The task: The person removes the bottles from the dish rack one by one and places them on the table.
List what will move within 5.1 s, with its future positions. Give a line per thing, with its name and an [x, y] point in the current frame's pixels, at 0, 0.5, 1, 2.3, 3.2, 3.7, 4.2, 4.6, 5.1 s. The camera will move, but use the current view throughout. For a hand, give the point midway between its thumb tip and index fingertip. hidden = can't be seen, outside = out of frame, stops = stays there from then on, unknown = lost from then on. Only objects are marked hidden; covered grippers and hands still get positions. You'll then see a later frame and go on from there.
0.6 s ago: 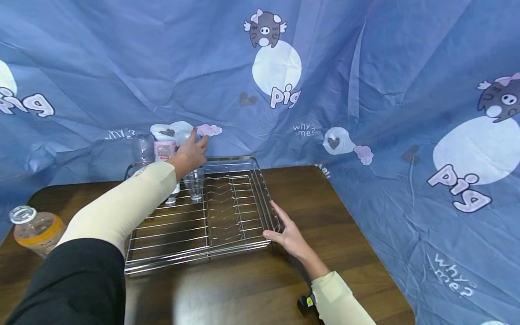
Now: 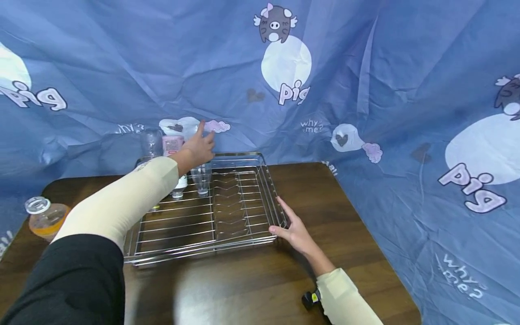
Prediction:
clear plastic bottle with green label: [201, 162] [198, 159] [195, 157] [196, 142] [209, 138] [211, 139] [215, 141] [220, 143] [225, 150]
left hand: [206, 158] [203, 155] [199, 153] [197, 134] [210, 128] [209, 131] [212, 139] [215, 140] [219, 148]
right hand: [271, 210] [270, 210] [270, 210] [268, 210] [267, 207] [268, 202] [267, 198] [266, 193] [263, 187]

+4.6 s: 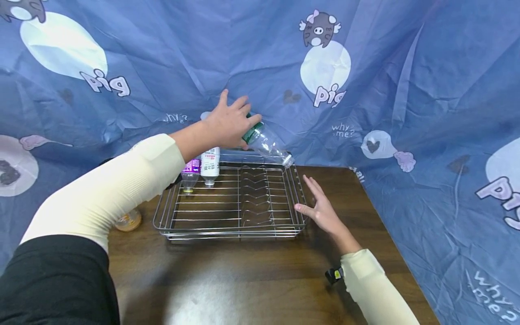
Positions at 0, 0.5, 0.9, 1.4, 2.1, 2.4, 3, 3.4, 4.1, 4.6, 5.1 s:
clear plastic bottle with green label: [258, 137] [262, 144] [263, 148] [262, 151] [264, 157] [267, 162] [274, 169] [279, 173] [283, 179] stops
left hand: [252, 135] [256, 142] [259, 147] [257, 150] [260, 156] [261, 161] [269, 170] [273, 174] [277, 183] [277, 189] [278, 190]
right hand: [295, 189] [292, 183] [288, 181] [287, 179] [283, 175] stops

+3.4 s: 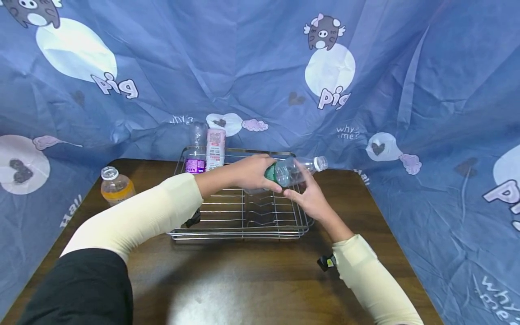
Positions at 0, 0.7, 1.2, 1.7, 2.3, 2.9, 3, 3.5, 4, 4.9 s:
clear plastic bottle with green label: [283, 174] [287, 180] [289, 182] [289, 184] [289, 185] [293, 186] stops
left hand: [277, 176] [281, 184] [281, 190] [282, 191] [285, 188] [271, 184] unknown

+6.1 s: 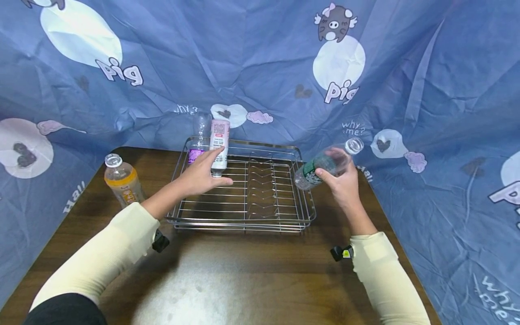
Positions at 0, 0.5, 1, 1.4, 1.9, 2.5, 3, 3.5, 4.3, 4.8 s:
clear plastic bottle with green label: [324, 167] [336, 165] [343, 166] [346, 170] [348, 178] [345, 185] stops
right hand: [319, 161] [331, 158] [336, 159] [339, 163] [340, 171] [337, 178] [336, 180] [338, 180] [337, 184] [344, 184]

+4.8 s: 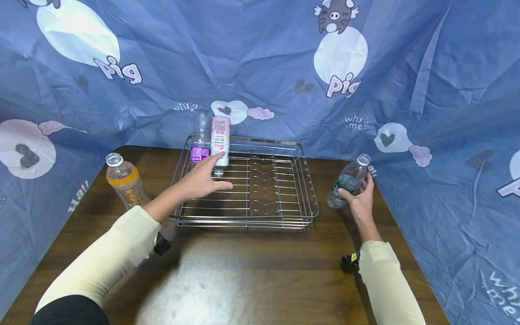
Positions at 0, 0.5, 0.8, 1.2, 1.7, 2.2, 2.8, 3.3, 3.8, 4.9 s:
right hand: [347, 180] [358, 177] [365, 172] [365, 170] [364, 162] [357, 149] [353, 150] [353, 147] [350, 147] [335, 141]

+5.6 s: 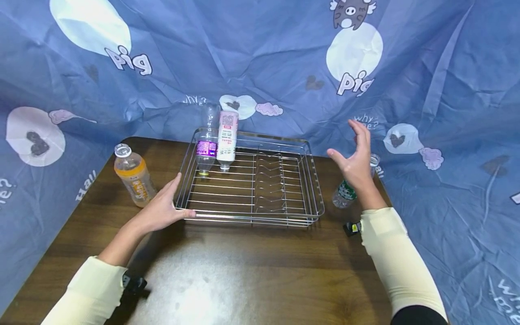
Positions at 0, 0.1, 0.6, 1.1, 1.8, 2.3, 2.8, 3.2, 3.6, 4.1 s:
right hand: [331, 136] [329, 135] [314, 126] [293, 114] [264, 123] [252, 128] [243, 131] [236, 132] [230, 135] [230, 137]

